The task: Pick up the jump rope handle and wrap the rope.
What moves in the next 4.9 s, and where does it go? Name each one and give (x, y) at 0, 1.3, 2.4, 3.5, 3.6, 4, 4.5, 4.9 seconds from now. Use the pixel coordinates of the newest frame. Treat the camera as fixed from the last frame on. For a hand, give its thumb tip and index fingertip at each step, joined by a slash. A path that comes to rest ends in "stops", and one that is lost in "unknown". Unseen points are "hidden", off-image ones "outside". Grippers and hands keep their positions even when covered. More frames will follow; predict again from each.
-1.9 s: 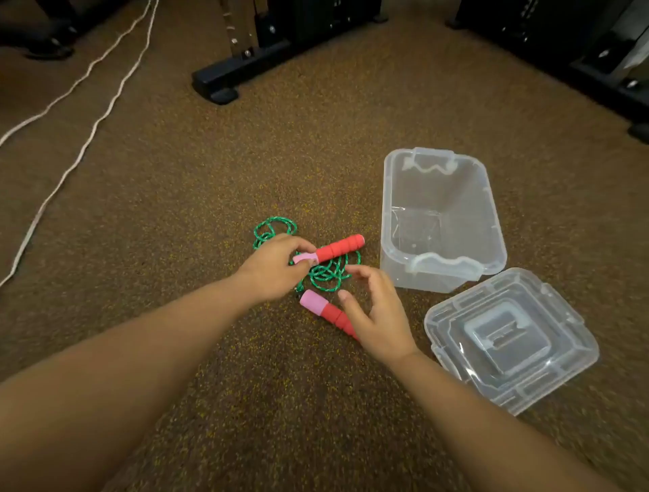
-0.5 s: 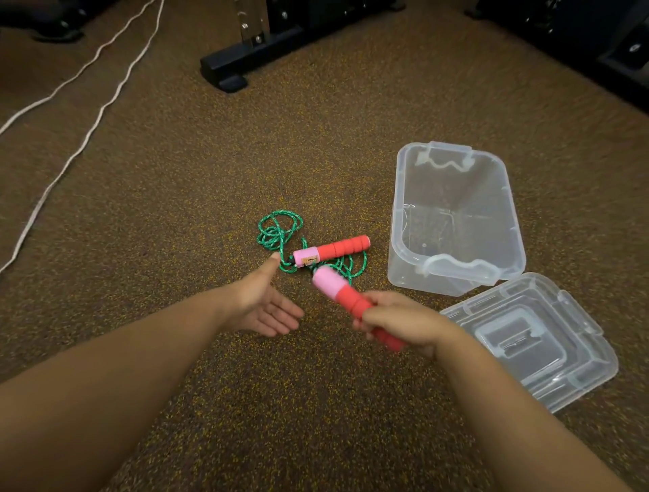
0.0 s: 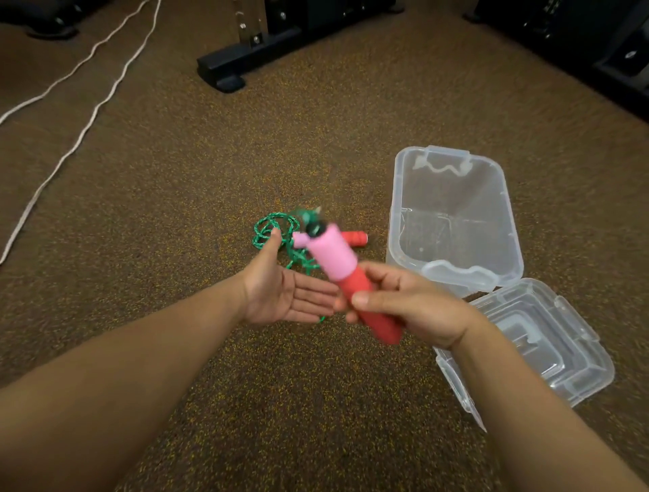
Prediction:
green jump rope with red and pink handles: (324, 249) (315, 286) (309, 287) (293, 287) (292, 296) (282, 295) (294, 254) (292, 265)
left hand: (282, 230)/(336, 299) (322, 233)/(364, 262) (337, 237)/(370, 280) (329, 229)/(341, 303) (341, 269)/(347, 310) (306, 220)/(293, 240) (286, 181)/(329, 206) (298, 191)/(325, 265)
right hand: (350, 306)/(335, 280) (309, 374)/(303, 355) (330, 308)/(318, 296) (336, 223)/(338, 245) (334, 226)/(335, 248) (332, 263)/(323, 286) (304, 296)/(312, 317) (318, 243)/(305, 264)

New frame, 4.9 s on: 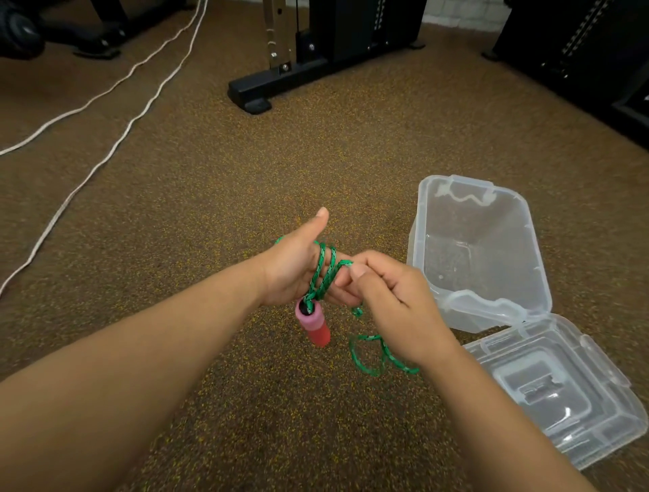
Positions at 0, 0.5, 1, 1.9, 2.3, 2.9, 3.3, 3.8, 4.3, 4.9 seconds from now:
green jump rope with red and pink handles: (322, 286) (302, 313) (301, 276) (320, 282) (328, 261) (326, 290) (318, 298) (317, 275) (309, 256) (308, 291)
left hand: (331, 213)/(356, 288) (361, 256)/(342, 287) (317, 195)/(291, 221) (344, 204)/(375, 227) (296, 171)/(352, 222) (359, 226)/(369, 304) (377, 254)/(374, 287) (346, 197)/(337, 230) (321, 156)/(318, 188) (362, 217)/(347, 247)
right hand: (351, 266)/(337, 286) (369, 256)/(357, 272) (342, 340)/(329, 324) (362, 284)/(353, 305) (332, 299)/(344, 317) (372, 237)/(372, 256) (375, 254)/(366, 284) (355, 291)/(349, 305) (365, 344)/(365, 350) (345, 272)/(327, 268)

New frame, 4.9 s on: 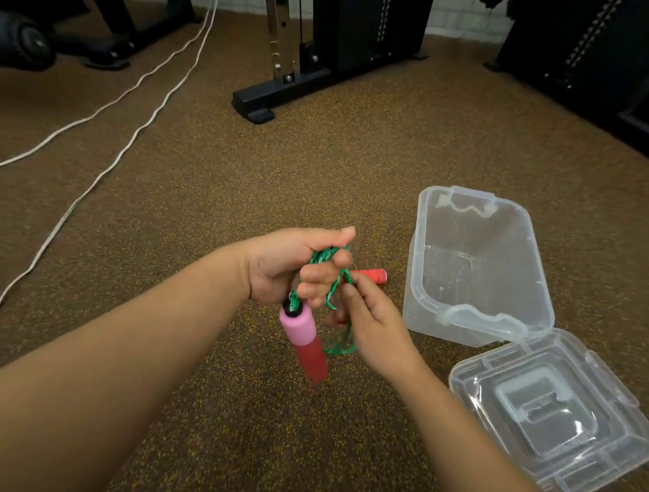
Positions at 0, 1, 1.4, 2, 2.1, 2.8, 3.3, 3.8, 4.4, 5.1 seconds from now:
green jump rope with red and pink handles: (302, 304) (307, 314) (292, 308) (311, 268) (314, 265) (319, 307) (308, 278) (303, 259) (323, 296) (318, 261)
left hand: (357, 231)/(341, 261) (357, 294)/(350, 327) (340, 242)/(317, 263) (318, 203)/(343, 214) (315, 202)/(351, 214) (371, 264)/(364, 340) (329, 207)/(348, 241) (293, 186)/(334, 209) (340, 221)/(364, 324) (321, 188)/(359, 205)
right hand: (340, 285)/(322, 281) (368, 241)/(363, 281) (374, 270)/(355, 289) (337, 314)/(345, 326) (333, 312)/(347, 328) (370, 236)/(363, 256) (356, 286)/(348, 317) (323, 316)/(338, 333) (362, 245)/(358, 262) (349, 304)/(343, 330)

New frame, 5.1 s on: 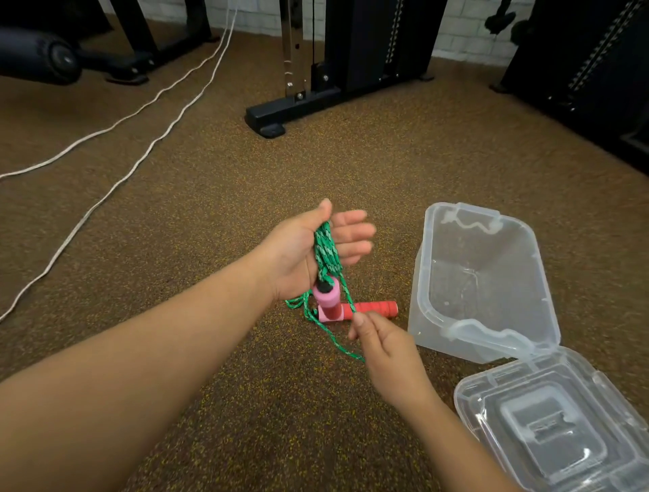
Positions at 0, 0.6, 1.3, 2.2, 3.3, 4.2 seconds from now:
green jump rope with red and pink handles: (328, 272) (327, 281) (321, 262) (314, 268) (299, 258) (311, 271)
left hand: (333, 203)/(369, 219) (349, 210)/(369, 299) (336, 190)/(366, 206) (312, 189)/(353, 254) (314, 170)/(298, 200) (341, 192)/(356, 216)
right hand: (356, 315)/(350, 340) (369, 261)/(364, 287) (357, 290)/(347, 315) (361, 260)/(347, 280) (364, 303)/(362, 283) (351, 296)/(334, 312)

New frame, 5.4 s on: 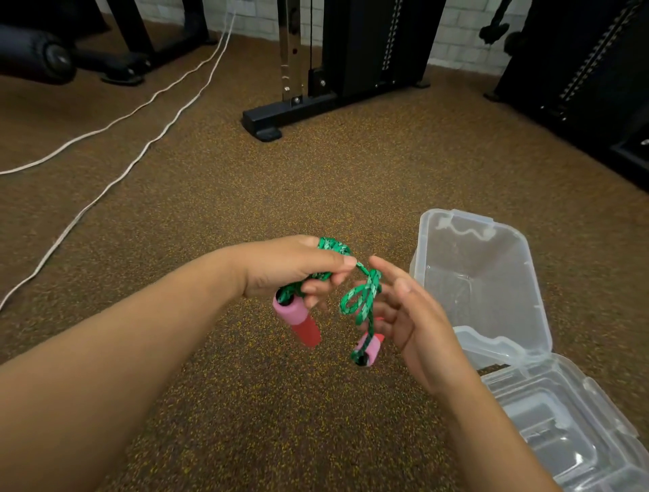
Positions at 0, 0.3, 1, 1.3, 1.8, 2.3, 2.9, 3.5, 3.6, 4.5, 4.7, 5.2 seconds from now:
green jump rope with red and pink handles: (324, 276) (316, 264) (333, 273) (335, 290) (304, 273) (286, 288) (315, 308) (325, 276) (326, 280) (296, 276) (294, 271) (332, 259)
left hand: (358, 265)/(338, 286) (347, 251)/(330, 269) (336, 259)/(321, 271) (343, 269)/(329, 279) (320, 239)/(307, 248) (333, 254)/(320, 264) (362, 248)/(363, 273) (336, 209)/(354, 264) (344, 215)/(343, 284) (328, 211)/(313, 234) (322, 204)/(308, 226) (322, 192)/(366, 246)
right hand: (387, 279)/(366, 261) (367, 295)/(360, 283) (377, 289)/(358, 296) (347, 290)/(345, 271) (351, 321)/(356, 309) (351, 288)/(354, 253) (352, 293)/(343, 317) (338, 280)/(331, 299) (363, 266)/(349, 286) (358, 298)/(343, 298) (356, 304)/(355, 302) (325, 319)/(339, 339)

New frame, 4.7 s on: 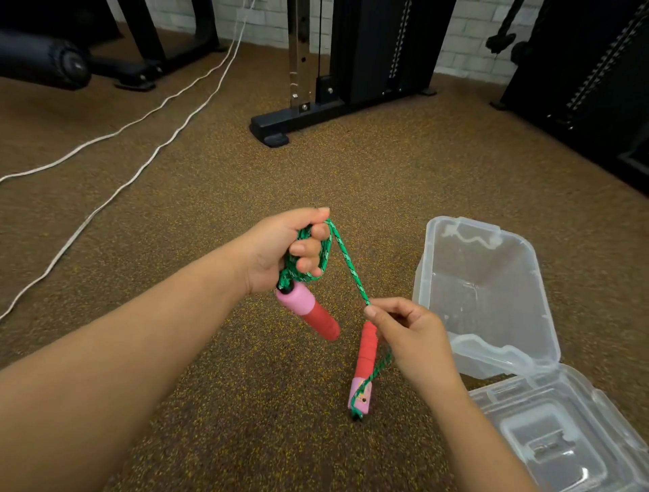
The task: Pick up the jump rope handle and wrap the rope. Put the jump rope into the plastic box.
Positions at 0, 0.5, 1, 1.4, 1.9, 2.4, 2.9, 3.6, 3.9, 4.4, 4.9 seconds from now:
green jump rope with red and pink handles: (302, 276) (341, 264) (338, 309) (333, 304) (327, 248) (355, 290) (351, 310) (369, 291) (385, 288) (365, 280) (343, 266)
left hand: (331, 210)/(318, 232) (331, 199)/(373, 252) (390, 278)/(383, 328) (366, 232)/(359, 259) (340, 206)/(353, 208) (387, 233)/(351, 306) (360, 354)/(358, 347) (361, 291)/(375, 274) (364, 272)/(389, 257) (350, 257)/(376, 247) (329, 250)/(354, 239)
right hand: (363, 310)/(363, 308) (334, 324)/(346, 345) (405, 255)/(391, 287) (385, 282)/(366, 308) (338, 317)/(343, 343) (345, 317)/(380, 266) (348, 345)/(339, 297) (374, 307)/(376, 285) (371, 307)/(382, 280) (417, 328)/(436, 261) (440, 344)/(432, 317)

